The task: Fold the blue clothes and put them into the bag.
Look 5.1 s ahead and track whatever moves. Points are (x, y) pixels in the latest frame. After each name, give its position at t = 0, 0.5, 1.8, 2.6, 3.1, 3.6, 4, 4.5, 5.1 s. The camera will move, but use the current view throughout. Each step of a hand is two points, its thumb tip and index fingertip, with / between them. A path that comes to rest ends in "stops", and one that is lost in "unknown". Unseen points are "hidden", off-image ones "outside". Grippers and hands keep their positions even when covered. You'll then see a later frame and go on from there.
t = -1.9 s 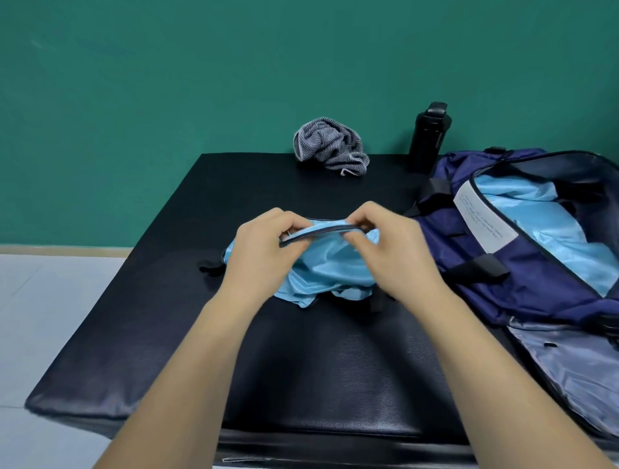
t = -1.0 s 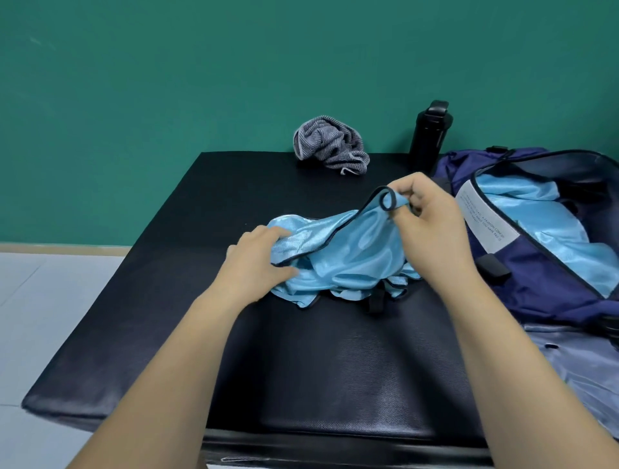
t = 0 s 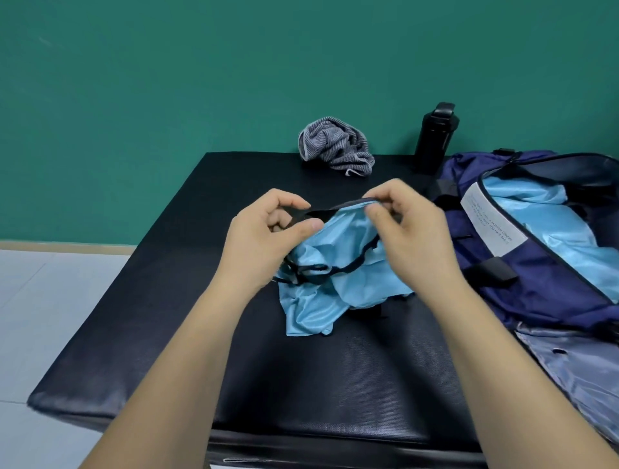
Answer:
light blue sports bib with black trim: (337, 269) (358, 269) (333, 276) (358, 266) (459, 290) (556, 353) (569, 366) (540, 374) (462, 392)
left hand: (319, 221)/(308, 209) (321, 258)/(313, 247) (306, 216)/(306, 241) (295, 205)/(305, 202) (324, 273)/(328, 266) (336, 326)/(327, 315) (362, 317)/(351, 305) (282, 289)/(287, 265) (173, 279)/(200, 306)
right hand: (370, 206)/(367, 208) (437, 190)/(431, 189) (347, 217)/(342, 225) (391, 176)/(374, 181) outside unknown

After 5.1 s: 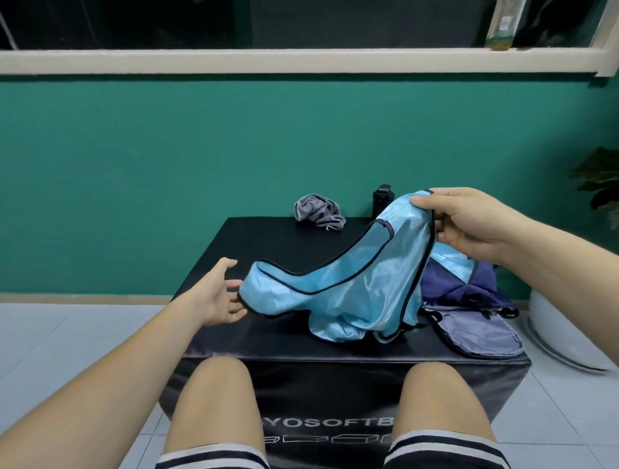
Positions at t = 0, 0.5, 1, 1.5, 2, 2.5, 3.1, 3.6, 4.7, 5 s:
light blue sports bib with black trim: (360, 285) (354, 284) (338, 273) (317, 241) (305, 279) (308, 299) (307, 313) (307, 308) stops
left hand: (240, 265)/(248, 285) (236, 251)/(240, 249) (170, 116)/(171, 101) outside (218, 132)/(213, 116) (243, 204)/(238, 194) (260, 239)/(255, 231) (260, 246)/(257, 235) (256, 234)/(249, 231) (254, 242)/(247, 237)
right hand: (410, 204)/(409, 207) (423, 166)/(431, 173) (486, 51)/(481, 49) outside (389, 126)/(394, 121) (355, 198)/(360, 195) (343, 241)/(348, 241) (354, 248)/(357, 244) (356, 244)/(364, 235) (354, 249)/(363, 237)

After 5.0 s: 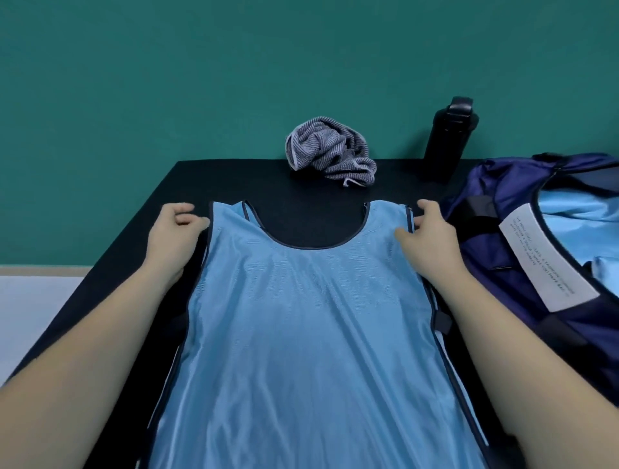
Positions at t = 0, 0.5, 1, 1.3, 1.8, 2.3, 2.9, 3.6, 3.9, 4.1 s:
light blue sports bib with black trim: (309, 343) (313, 338) (315, 335) (317, 311) (318, 338) (318, 350) (315, 364) (303, 394) (298, 399) (299, 397)
left hand: (206, 217)/(194, 206) (229, 203)/(227, 196) (249, 204)/(245, 202) (253, 171)/(246, 171) (257, 249)/(254, 222) (229, 316)/(231, 276) (269, 436)/(269, 366) outside outside outside
right hand: (401, 231)/(419, 205) (388, 196)/(387, 191) (397, 207)/(397, 203) (403, 164)/(402, 162) (364, 249)/(365, 223) (398, 356)/(408, 302) outside/(439, 395) outside outside outside

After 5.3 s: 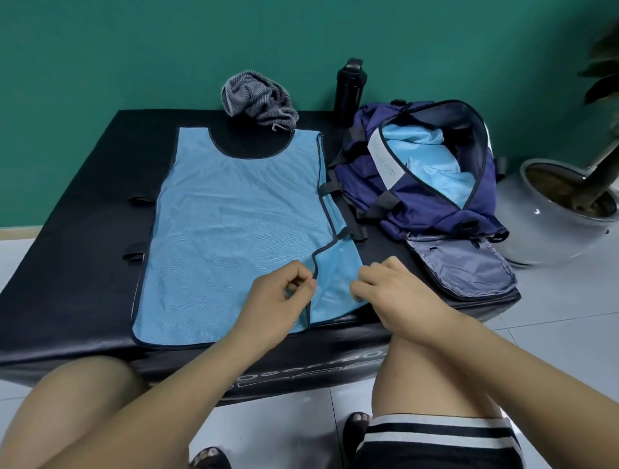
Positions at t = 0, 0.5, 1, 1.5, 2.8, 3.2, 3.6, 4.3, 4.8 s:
left hand: (312, 283)/(311, 294) (343, 312)/(339, 303) (321, 327)/(318, 314) (288, 334)/(294, 333) (212, 213)/(209, 198) (201, 203)/(190, 181) (187, 153)/(188, 161) (199, 132)/(196, 126) (179, 104)/(180, 106)
right hand: (393, 297)/(367, 298) (344, 275)/(354, 276) (370, 270)/(369, 267) (348, 272)/(344, 253) (274, 212)/(285, 188) (310, 195)/(330, 187) (307, 148)/(312, 148) (314, 141)/(316, 139) (305, 106)/(306, 99)

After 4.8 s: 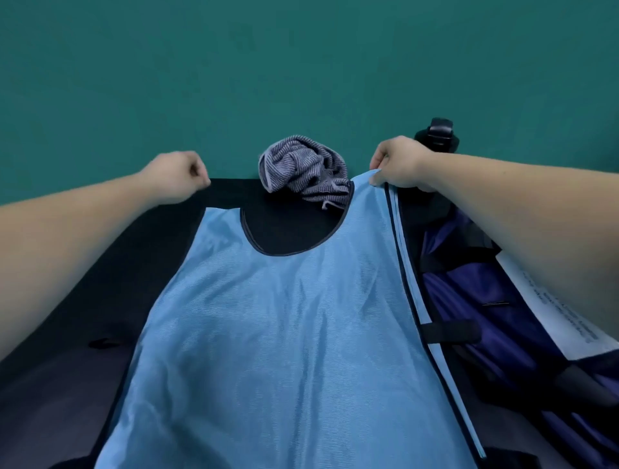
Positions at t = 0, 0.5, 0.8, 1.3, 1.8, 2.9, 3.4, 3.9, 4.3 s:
light blue sports bib with black trim: (285, 353) (288, 354) (284, 332) (287, 385) outside outside outside outside outside
left hand: (202, 179)/(203, 182) (228, 212)/(221, 212) (199, 164)/(196, 169) (143, 164)/(124, 162) outside outside outside/(59, 462) (100, 458)/outside (144, 349)/(120, 356)
right hand: (374, 182)/(375, 173) (371, 194)/(370, 185) (375, 163)/(375, 158) (412, 172)/(414, 166) (532, 424)/(534, 429) outside outside outside outside

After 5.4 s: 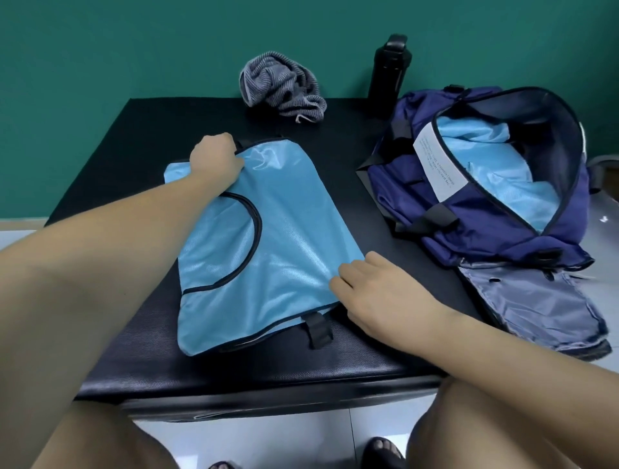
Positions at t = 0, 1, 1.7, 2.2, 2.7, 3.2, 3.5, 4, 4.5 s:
light blue sports bib with black trim: (266, 242) (259, 266) (265, 280) (265, 269) (267, 271) (266, 271) (265, 270) (269, 273) (269, 280)
left hand: (230, 161)/(228, 158) (194, 373)/(189, 362) (183, 374)/(186, 375) (230, 176)/(237, 182) (251, 184)/(254, 187) (250, 171)/(250, 172) (242, 161)/(246, 160) (234, 320)/(237, 323) (214, 401)/(203, 376)
right hand: (364, 297)/(356, 297) (361, 367)/(359, 363) (367, 367)/(353, 359) (359, 366)/(352, 356) (355, 364)/(351, 354) (353, 364)/(348, 353) (351, 363)/(349, 353) (354, 363)/(349, 351) (373, 377)/(367, 372)

